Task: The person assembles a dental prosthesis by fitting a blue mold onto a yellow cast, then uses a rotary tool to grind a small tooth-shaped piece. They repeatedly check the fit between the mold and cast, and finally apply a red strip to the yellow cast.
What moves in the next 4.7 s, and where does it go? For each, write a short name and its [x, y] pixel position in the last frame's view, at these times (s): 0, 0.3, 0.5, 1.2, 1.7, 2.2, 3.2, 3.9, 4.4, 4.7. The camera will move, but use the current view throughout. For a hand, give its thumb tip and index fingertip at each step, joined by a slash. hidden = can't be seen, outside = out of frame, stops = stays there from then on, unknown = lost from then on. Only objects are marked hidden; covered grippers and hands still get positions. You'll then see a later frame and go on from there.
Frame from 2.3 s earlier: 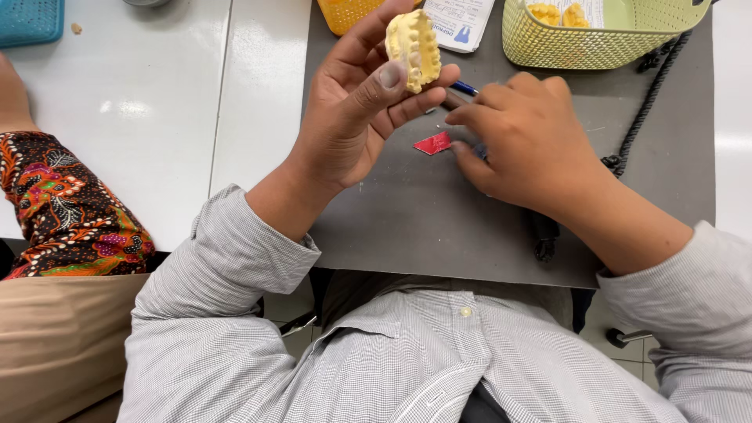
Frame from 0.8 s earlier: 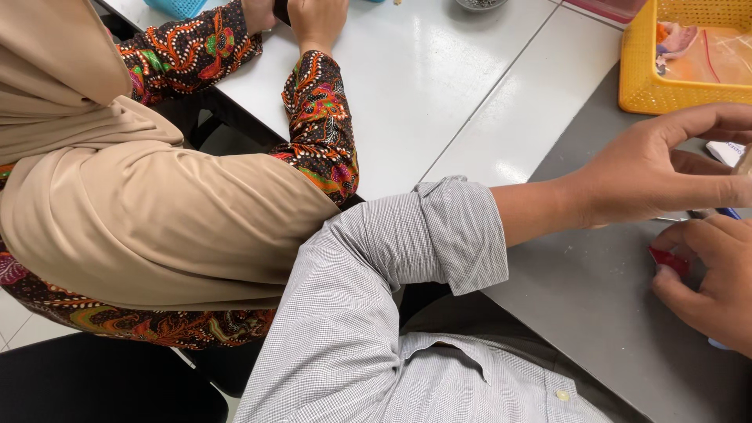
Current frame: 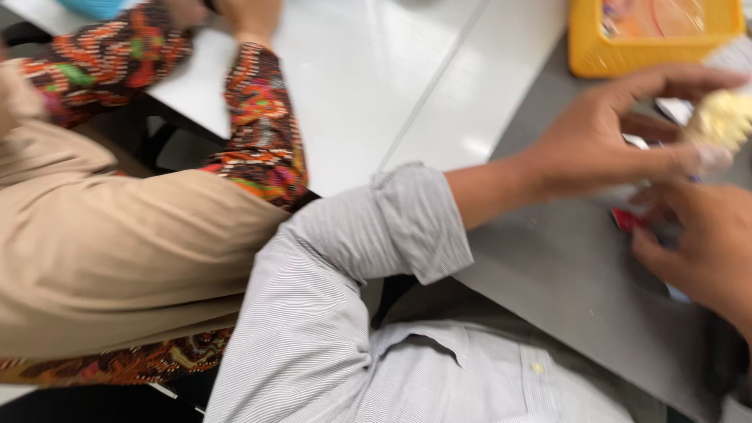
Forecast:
yellow dental cast: [721, 120] [727, 133] [728, 142] [729, 131] [749, 162] [700, 177] [695, 164] [681, 170] [678, 142] [679, 141]
blue dental cast: [678, 293] [678, 293] [678, 293] [678, 293] [678, 293] [678, 293] [678, 293] [678, 293] [678, 293] [676, 271]
red and blue articulating paper: [627, 220] [627, 220] [627, 220] [644, 231] outside outside [741, 182] [726, 182] [693, 163] [693, 161]
left hand: [696, 161]/[716, 89] [705, 176]/[718, 108] [714, 183]/[725, 115] [711, 174]/[724, 106] [713, 195]/outside [677, 178]/[723, 145] [682, 196]/[718, 137] [663, 195]/[707, 138] [643, 171]/[694, 113] [646, 167]/[693, 109]
right hand: [635, 230]/[638, 202] [655, 246]/[672, 218] [650, 251]/[665, 229] [642, 244]/[647, 223] outside outside [728, 203]/[747, 194] [737, 208]/[747, 191] [701, 302]/[710, 231] [692, 295]/[704, 231]

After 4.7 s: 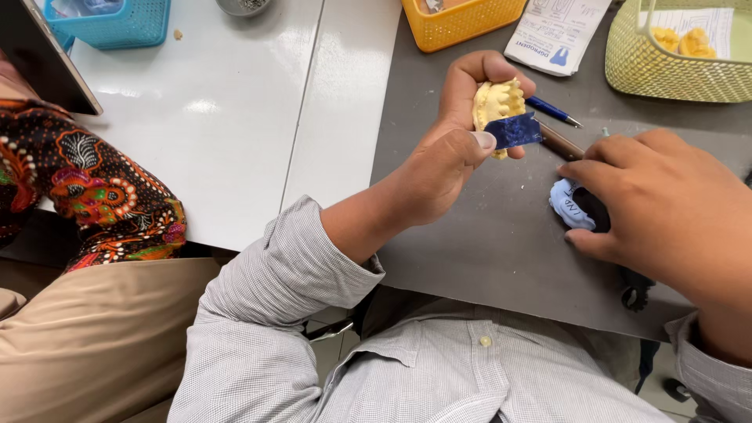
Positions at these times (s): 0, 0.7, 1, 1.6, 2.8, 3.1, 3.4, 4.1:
yellow dental cast: [498, 112] [508, 139] [513, 157] [516, 170] [502, 161] [481, 153] [495, 164] [488, 146]
blue dental cast: [570, 204] [565, 170] [564, 162] [558, 170] [524, 173] [504, 171] [509, 186] [500, 171]
red and blue articulating paper: [512, 130] [521, 171] [523, 189] [518, 203] [476, 187] [466, 183] [479, 194] [484, 179]
left hand: [479, 146]/[500, 76] [506, 184]/[509, 117] [508, 199]/[515, 135] [507, 210]/[525, 149] [542, 247]/[550, 125] [533, 194]/[535, 132] [538, 213]/[544, 141] [533, 216]/[528, 126]
right hand: [575, 234]/[569, 171] [533, 232]/[609, 132] [537, 222]/[598, 126] [535, 232]/[591, 135] [529, 193]/[548, 153] [535, 205]/[548, 155] [537, 202]/[559, 150] [505, 191]/[509, 141]

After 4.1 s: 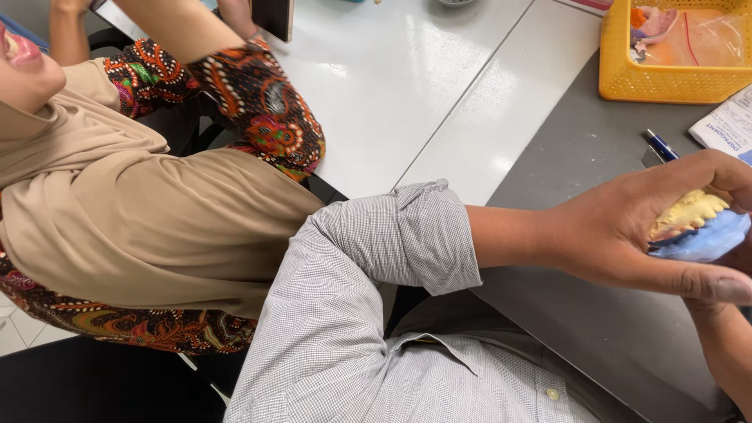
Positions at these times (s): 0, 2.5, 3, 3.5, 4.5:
yellow dental cast: [689, 214] hidden hidden outside outside
blue dental cast: [705, 240] hidden hidden outside outside
red and blue articulating paper: [665, 242] hidden hidden hidden [751, 308]
left hand: [714, 296]/[742, 215] [697, 267]/[744, 208] [694, 272]/[738, 219] [696, 295]/outside [718, 314]/outside

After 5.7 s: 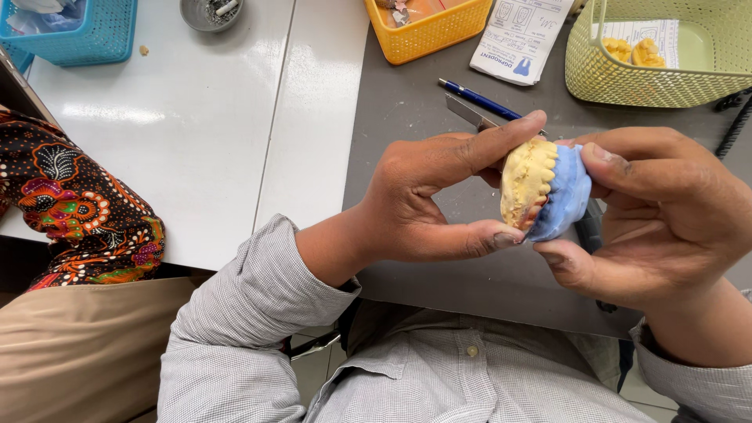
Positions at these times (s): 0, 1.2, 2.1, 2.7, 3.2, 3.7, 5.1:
yellow dental cast: [528, 183] [530, 189] [529, 191] [531, 183] [529, 181] [525, 179] [485, 187]
red and blue articulating paper: [531, 227] [544, 231] [548, 230] [548, 220] [546, 219] [545, 216] hidden
left hand: [517, 246]/[522, 128] [511, 253]/[523, 136] [518, 249]/[522, 143] [517, 243]/[523, 132] [516, 239]/[525, 125] [517, 235]/[526, 120] [479, 148]/[506, 178]
right hand: [544, 242]/[593, 158] [551, 252]/[600, 149] [550, 251]/[599, 153] [551, 242]/[602, 145] [552, 241]/[600, 153] [554, 233]/[599, 150] [514, 183]/[549, 141]

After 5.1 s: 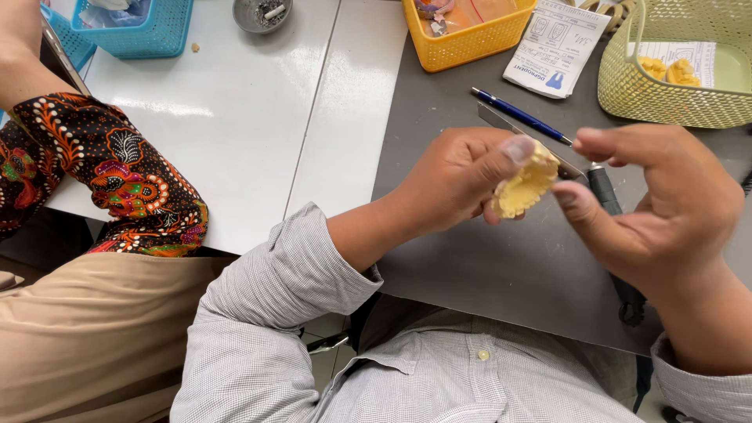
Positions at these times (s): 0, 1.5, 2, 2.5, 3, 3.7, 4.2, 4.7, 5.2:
yellow dental cast: [525, 182] [501, 211] [515, 200] [531, 189] [547, 177] [553, 172] [560, 162] [551, 164] [490, 176]
small tooth crown: hidden hidden hidden hidden [558, 153] [550, 156] [553, 160] [564, 163] [602, 162]
left hand: [525, 142]/[545, 177] [542, 158]/[523, 193] [531, 168]/[516, 186] [546, 160]/[517, 190] [552, 140]/[535, 177] [544, 136]/[534, 181] [550, 146]/[540, 178] [531, 137]/[531, 175] [489, 145]/[471, 152]
right hand: [555, 179]/[593, 141] [542, 191]/[550, 182] unknown

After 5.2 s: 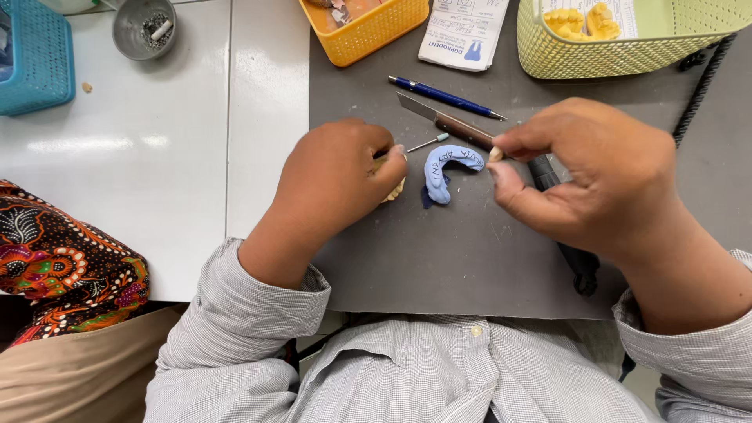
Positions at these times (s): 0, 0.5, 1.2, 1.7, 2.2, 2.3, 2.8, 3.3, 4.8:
yellow dental cast: [394, 184] [351, 144] stops
small tooth crown: [495, 154] [475, 175] [446, 163] [423, 158] [442, 166] [450, 169] [462, 178] [450, 174] [450, 182]
black rotary handpiece: [564, 221] [564, 221] [564, 221] [561, 226] [630, 221] [662, 218] [560, 250] [533, 217] [522, 214]
left hand: [394, 148]/[383, 156] [451, 185]/[450, 172] [431, 166]/[439, 172] [405, 154]/[419, 162] [422, 163]/[435, 168] [430, 166]/[441, 171] [439, 177]/[453, 187] [430, 176]/[441, 187] [431, 182]/[442, 195]
right hand: [498, 163]/[512, 140] [472, 179]/[490, 163] [558, 169]/[526, 151] [598, 213]/[553, 196] unknown

